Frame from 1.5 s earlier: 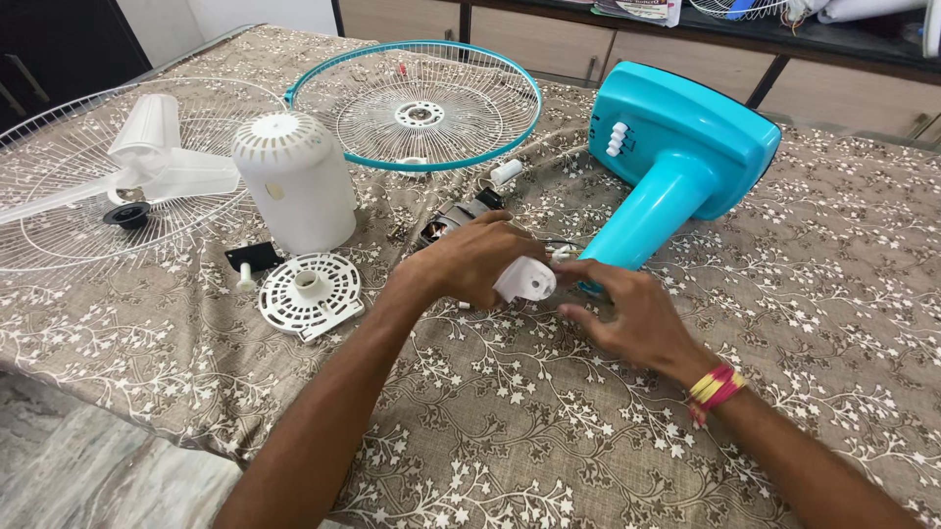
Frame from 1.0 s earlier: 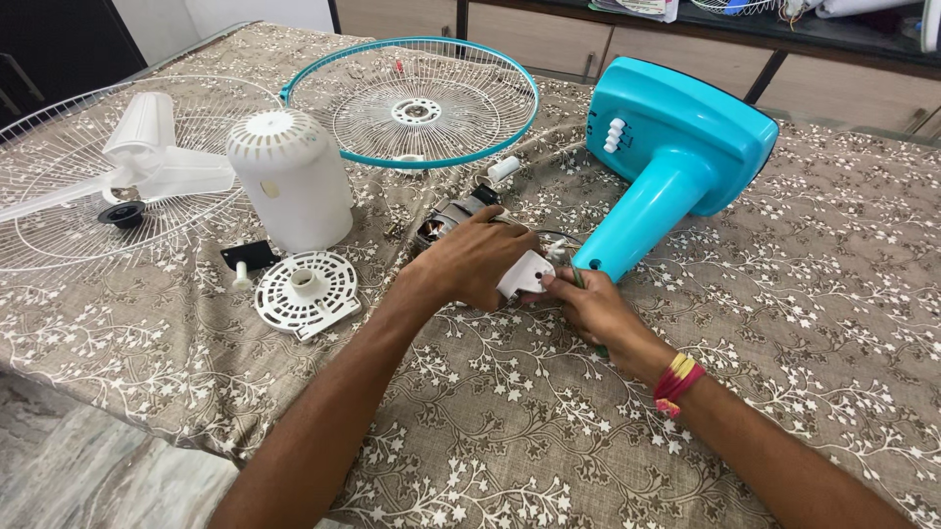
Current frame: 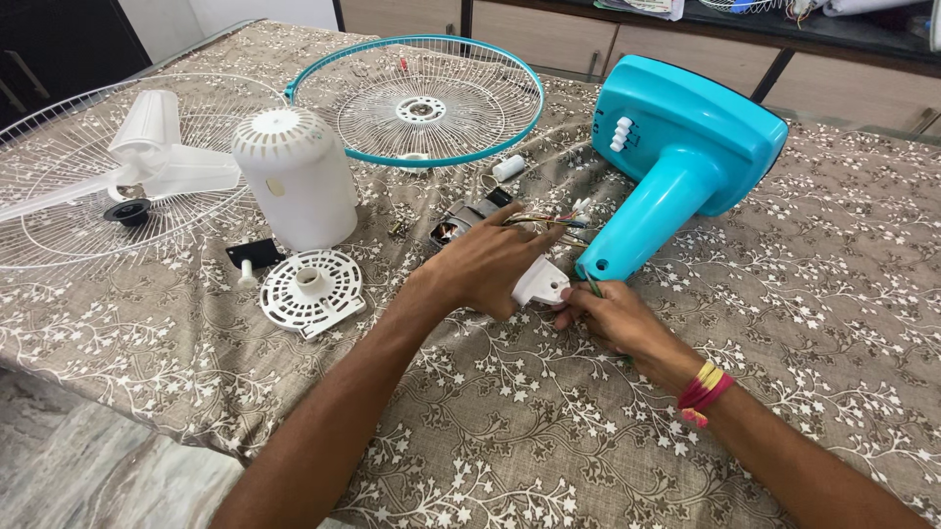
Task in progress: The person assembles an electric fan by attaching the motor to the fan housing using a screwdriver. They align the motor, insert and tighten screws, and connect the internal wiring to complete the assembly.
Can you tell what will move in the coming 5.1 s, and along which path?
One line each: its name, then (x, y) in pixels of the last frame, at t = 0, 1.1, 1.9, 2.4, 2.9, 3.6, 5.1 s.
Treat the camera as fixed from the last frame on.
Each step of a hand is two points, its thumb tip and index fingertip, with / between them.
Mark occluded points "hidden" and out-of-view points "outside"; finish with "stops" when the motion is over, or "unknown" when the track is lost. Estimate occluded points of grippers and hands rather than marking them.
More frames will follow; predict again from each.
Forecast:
white plastic neck bracket: (543, 282) (531, 245) (539, 238) (542, 245) (545, 262) (542, 280) (536, 277)
green-handled screwdriver: (595, 289) (593, 302) hidden hidden hidden (627, 312) (680, 277)
left hand: (498, 307)/(560, 217) (529, 274)/(526, 219) (538, 275)/(532, 209) (545, 273)/(538, 212) (506, 292)/(530, 238) (561, 316)/(531, 271) (609, 271)/(586, 222)
right hand: (567, 292)/(559, 309) (561, 312)/(558, 299) (552, 315)/(529, 293) (549, 302)/(533, 299) (579, 333)/(559, 305) (602, 303)/(606, 294) (649, 269)/(646, 260)

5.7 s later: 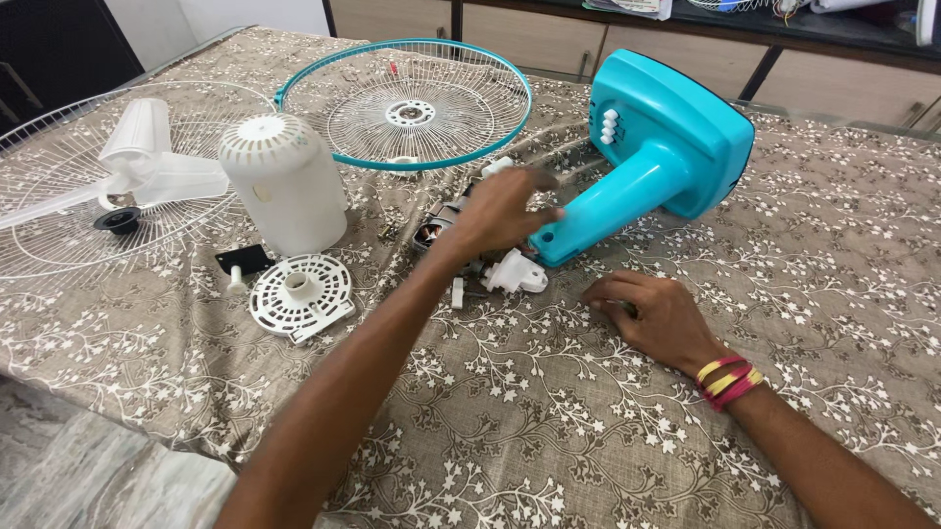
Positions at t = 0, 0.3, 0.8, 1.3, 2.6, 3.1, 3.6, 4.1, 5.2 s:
grey metal fan motor: (445, 234) (468, 239) (463, 231) (461, 228) (464, 236) (463, 234) (465, 241) (465, 238) (457, 239)
green-handled screwdriver: (623, 307) (626, 304) (620, 307) (620, 308) (627, 313) (651, 262) (649, 275) hidden (541, 274)
left hand: (564, 216)/(558, 184) (495, 194)/(485, 183) (466, 279)/(482, 198) (459, 263)/(461, 183) (460, 195)/(456, 195) (477, 235)/(443, 203) (478, 220)/(437, 245) (467, 211)/(445, 242) (440, 194)/(422, 240)
right hand: (598, 308)/(589, 299) (591, 309)/(598, 299) (596, 311)/(596, 302) (595, 312)/(594, 302) (596, 312)/(596, 308) (619, 260)/(640, 234) (617, 215)/(612, 235) (532, 295)/(544, 256) (508, 282)/(530, 266)

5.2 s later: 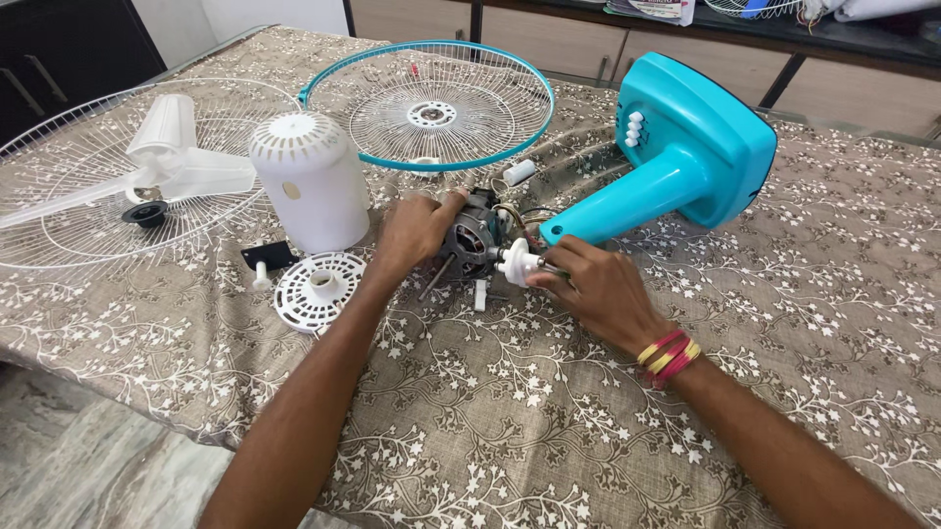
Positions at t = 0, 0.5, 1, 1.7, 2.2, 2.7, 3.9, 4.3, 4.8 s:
grey metal fan motor: (475, 238) (471, 236) (483, 246) (485, 241) (485, 239) (491, 245) stops
white plastic neck bracket: (520, 263) (530, 264) (518, 306) (476, 331) stops
green-handled screwdriver: (560, 275) hidden hidden (576, 281) (565, 284) (561, 294) (572, 259) stops
left hand: (459, 193)/(439, 239) (443, 189)/(442, 194) (488, 208)/(469, 210) (476, 198)/(493, 210) (471, 200)/(484, 210) (487, 204)/(499, 214) (520, 282)/(529, 223) (517, 266)/(530, 223) (517, 260)/(527, 224)
right hand: (527, 282)/(549, 266) (571, 280)/(553, 247) (541, 300)/(539, 243) (550, 292)/(544, 266) (573, 286)/(545, 248) (542, 294)/(538, 271) (544, 259)/(560, 243) stops

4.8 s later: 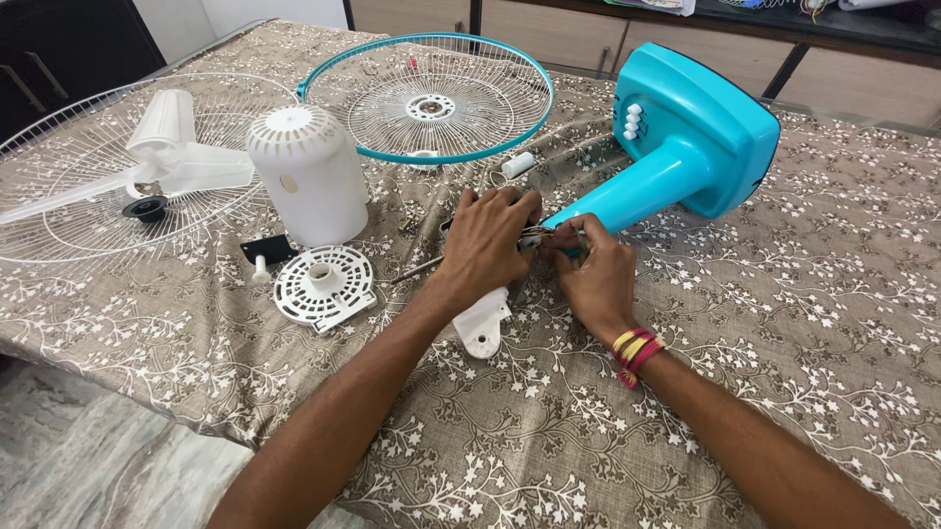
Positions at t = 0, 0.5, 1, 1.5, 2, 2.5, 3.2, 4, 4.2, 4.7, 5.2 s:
green-handled screwdriver: (572, 253) (568, 250) (577, 258) (568, 257) (567, 257) (567, 258) (616, 236) (672, 321) stops
right hand: (551, 251)/(560, 233) (551, 256)/(564, 222) (555, 261)/(568, 232) (544, 250)/(550, 234) (545, 254)/(552, 242) (544, 251)/(550, 238) (587, 255)/(593, 251) (615, 317)/(617, 309) (595, 299)/(599, 298) (589, 305)/(581, 299) (576, 313)/(563, 302)

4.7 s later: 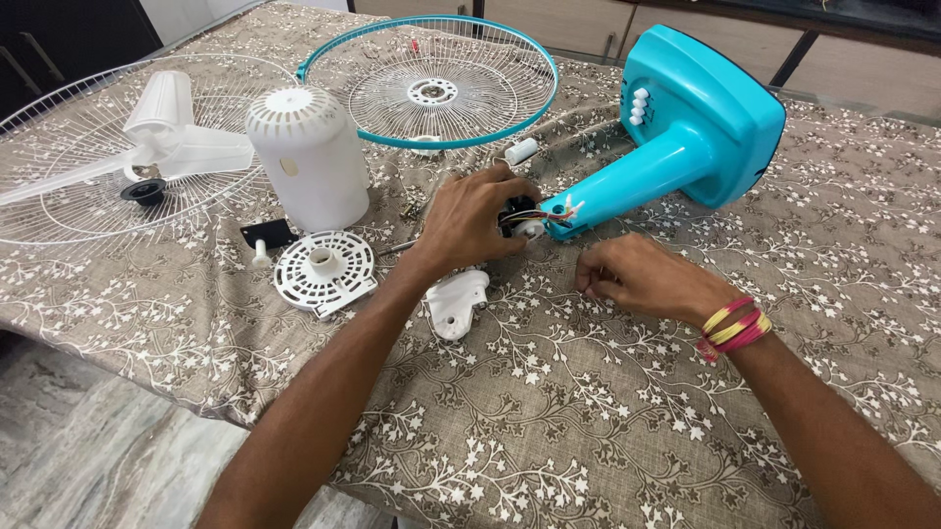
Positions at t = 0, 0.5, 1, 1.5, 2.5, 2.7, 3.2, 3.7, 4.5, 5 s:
right hand: (591, 292)/(582, 286) (577, 301)/(564, 290) (564, 271)/(563, 266) (542, 244)/(543, 233) (543, 233)/(547, 241) (538, 242)/(545, 238) (544, 232)/(548, 242) (552, 228)/(547, 249) (537, 234)/(541, 241) (541, 233)/(542, 246)

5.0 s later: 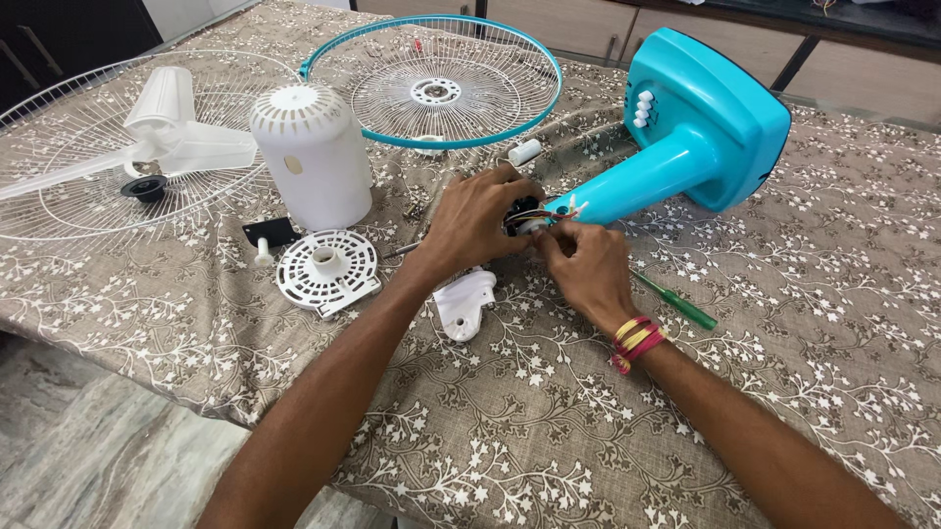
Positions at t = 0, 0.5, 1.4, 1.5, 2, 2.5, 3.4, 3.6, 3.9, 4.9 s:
green-handled screwdriver: (679, 304) (679, 304) (679, 304) (679, 304) (679, 304) (679, 304) (656, 287) (637, 273) (567, 256) (566, 249)
left hand: (529, 244)/(536, 199) (526, 243)/(534, 200) (529, 247)/(535, 201) (526, 245)/(535, 201) (524, 243)/(535, 200) (524, 244)/(534, 200) (528, 240)/(513, 182) (531, 251)/(513, 189) (535, 252)/(507, 197) (524, 237)/(501, 191)
right hand: (544, 234)/(545, 247) (548, 236)/(543, 249) (546, 231)/(538, 245) (547, 229)/(537, 245) (549, 234)/(542, 244) (544, 235)/(539, 246) (663, 303)/(675, 289) (638, 281)/(640, 278) (580, 262)/(576, 263) (573, 250)/(573, 247)

